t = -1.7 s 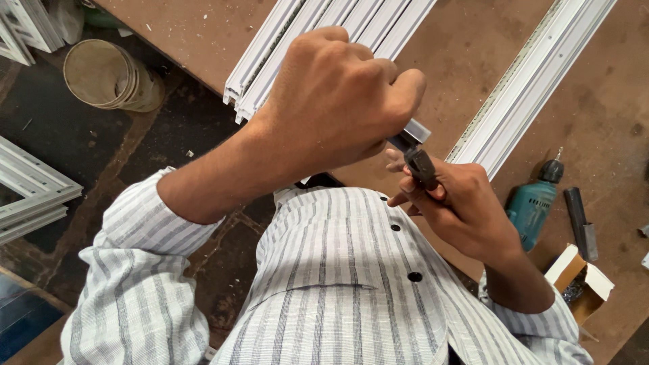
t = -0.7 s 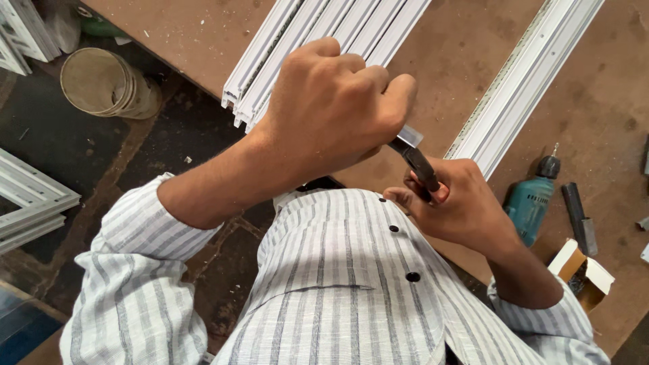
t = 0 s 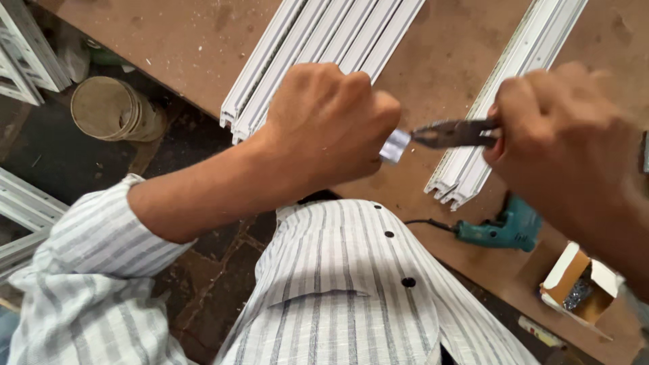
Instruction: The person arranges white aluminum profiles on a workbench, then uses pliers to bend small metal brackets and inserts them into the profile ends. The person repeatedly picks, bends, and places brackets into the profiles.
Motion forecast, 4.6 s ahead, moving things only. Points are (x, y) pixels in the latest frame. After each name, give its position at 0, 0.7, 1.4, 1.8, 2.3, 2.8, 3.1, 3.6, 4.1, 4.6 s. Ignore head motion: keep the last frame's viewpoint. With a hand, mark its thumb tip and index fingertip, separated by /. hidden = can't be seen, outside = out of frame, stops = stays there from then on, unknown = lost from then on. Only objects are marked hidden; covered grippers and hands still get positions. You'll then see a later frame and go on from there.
red-handled pliers: (485, 133) (513, 52) (501, 166) (474, 166) (506, 139) (641, 124) (628, 48) (501, 144) (453, 191) (467, 242)
small grey metal channel bracket: (393, 146) (428, 58) (413, 186) (404, 182) (418, 157) (404, 98) (415, 133) (403, 140) (391, 156) (386, 155)
left hand: (351, 126)/(343, 130) (394, 68)/(392, 67) (391, 174)/(393, 165) (385, 171)/(391, 163) (373, 142)/(386, 134) (411, 143)/(410, 119) (401, 149)/(412, 136) (371, 146)/(383, 134) (351, 149)/(347, 139) (343, 145)/(341, 140)
right hand: (509, 116)/(516, 117) (556, 46)/(559, 56) (517, 161)/(516, 143) (473, 157)/(480, 144) (504, 100)/(530, 114) (602, 77)/(628, 104) (567, 69)/(588, 76) (521, 114)/(482, 154) (439, 210)/(413, 205) (458, 245)/(418, 242)

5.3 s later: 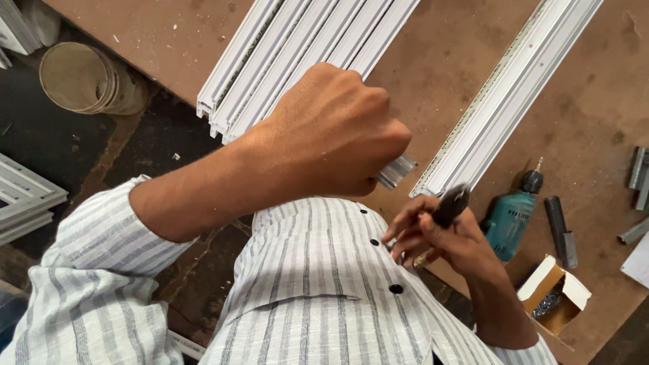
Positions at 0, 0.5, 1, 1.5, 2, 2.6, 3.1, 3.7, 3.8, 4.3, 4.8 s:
red-handled pliers: (442, 218) (460, 220) (483, 237) (447, 242) (435, 238) (435, 242) (433, 241) (438, 249) stops
small grey metal channel bracket: (394, 171) (399, 191) (414, 183) (421, 191) (424, 201) (415, 206) (412, 180) (408, 153) (407, 154) (404, 164) (399, 157)
left hand: (348, 136)/(342, 147) (373, 115)/(345, 147) (376, 102)/(348, 142) (380, 103)/(354, 141) (411, 136)/(359, 153) (410, 128)/(354, 151) (406, 130)/(351, 151) (417, 150)/(352, 151) (421, 156)/(351, 154) (421, 176)/(351, 166) (411, 156)/(346, 166)
right hand: (426, 218)/(407, 220) (476, 216)/(452, 205) (458, 260)/(449, 236) (444, 248)/(423, 245) (429, 252)/(410, 251) (429, 256)/(414, 255) (428, 255)/(413, 254) (437, 263)/(421, 263) (435, 262)/(420, 263) stops

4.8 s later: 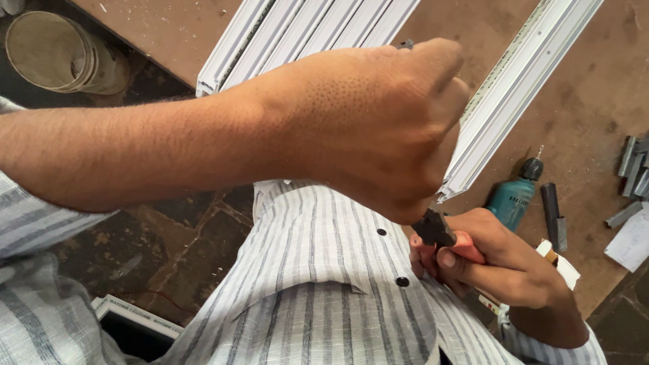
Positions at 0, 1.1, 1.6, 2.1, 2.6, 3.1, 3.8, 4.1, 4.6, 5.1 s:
red-handled pliers: (440, 240) (436, 240) (436, 237) (441, 242) (449, 243) (451, 246) (456, 235) (457, 229) (447, 208) (444, 139)
small grey metal channel bracket: (411, 130) (400, 128) hidden hidden hidden hidden (449, 191) (449, 184) (428, 150) (259, 97)
left hand: (423, 130)/(348, 140) (415, 153)/(342, 139) (420, 126)/(345, 143) (425, 116)/(359, 147) (418, 104)/(369, 136) (419, 110)/(386, 143) (427, 103)/(405, 141) (427, 108)/(407, 137) (429, 101)/(394, 121) (270, 101)/(259, 104)
right hand: (440, 257)/(422, 257) (431, 256)/(422, 260) (421, 283)/(418, 251) (414, 280)/(425, 260) (412, 279)/(429, 264) (411, 274)/(420, 256) (403, 263)/(420, 251) (399, 257)/(414, 239) (391, 234)/(412, 222) (431, 132)/(428, 139)

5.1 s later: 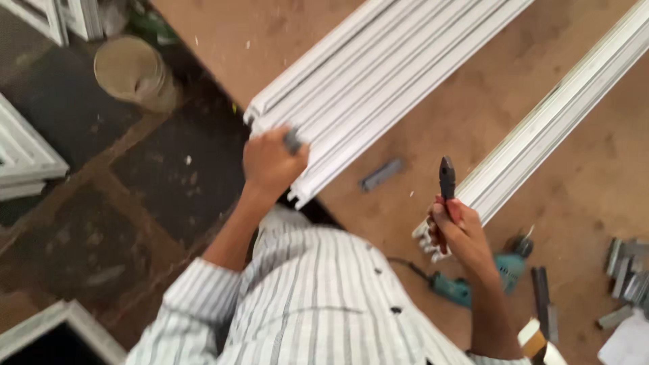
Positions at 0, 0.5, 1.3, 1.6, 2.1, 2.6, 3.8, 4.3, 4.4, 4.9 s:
red-handled pliers: (446, 203) (448, 151) (413, 145) (403, 144) stops
small grey metal channel bracket: (291, 142) (250, 184) (264, 151) (263, 141) (266, 141) (260, 147) (257, 135) (259, 148) (260, 149) (260, 153)
left hand: (300, 147)/(289, 148) (252, 166)/(254, 175) (264, 147)/(267, 146) (265, 143)/(265, 137) (269, 141)/(266, 141) (257, 145)/(257, 142) (250, 157)/(253, 155) (254, 164)/(255, 161) stops
right hand: (435, 205)/(432, 212) (433, 150)/(446, 152) (422, 136)/(454, 111) (410, 137)/(438, 109) (394, 134)/(417, 102) (401, 133)/(425, 103) (258, 147)/(257, 152) (261, 160)/(259, 160) (261, 161)/(259, 162) (272, 160)/(273, 159)

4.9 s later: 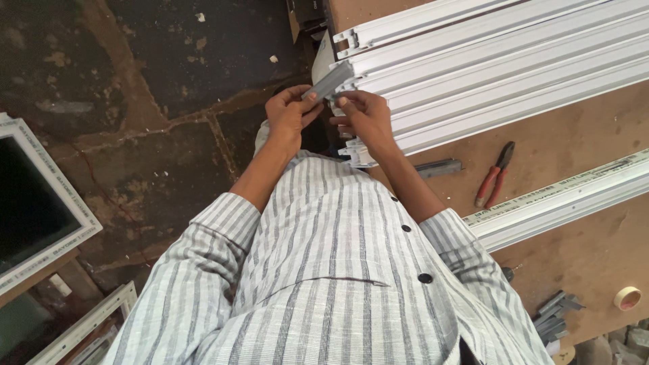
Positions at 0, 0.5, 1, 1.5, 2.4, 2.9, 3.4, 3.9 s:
left hand: (314, 94)/(313, 91) (314, 90)/(313, 86) (318, 84)/(313, 85) (319, 84)/(311, 85) (317, 84)/(308, 86) (330, 80)/(309, 89) stops
right hand: (342, 101)/(339, 97) (393, 100)/(387, 94) (407, 109)/(403, 100) (411, 110)/(408, 100) (415, 118)/(416, 109) (416, 121)/(416, 113) (412, 99)/(418, 86) (381, 77)/(386, 64)

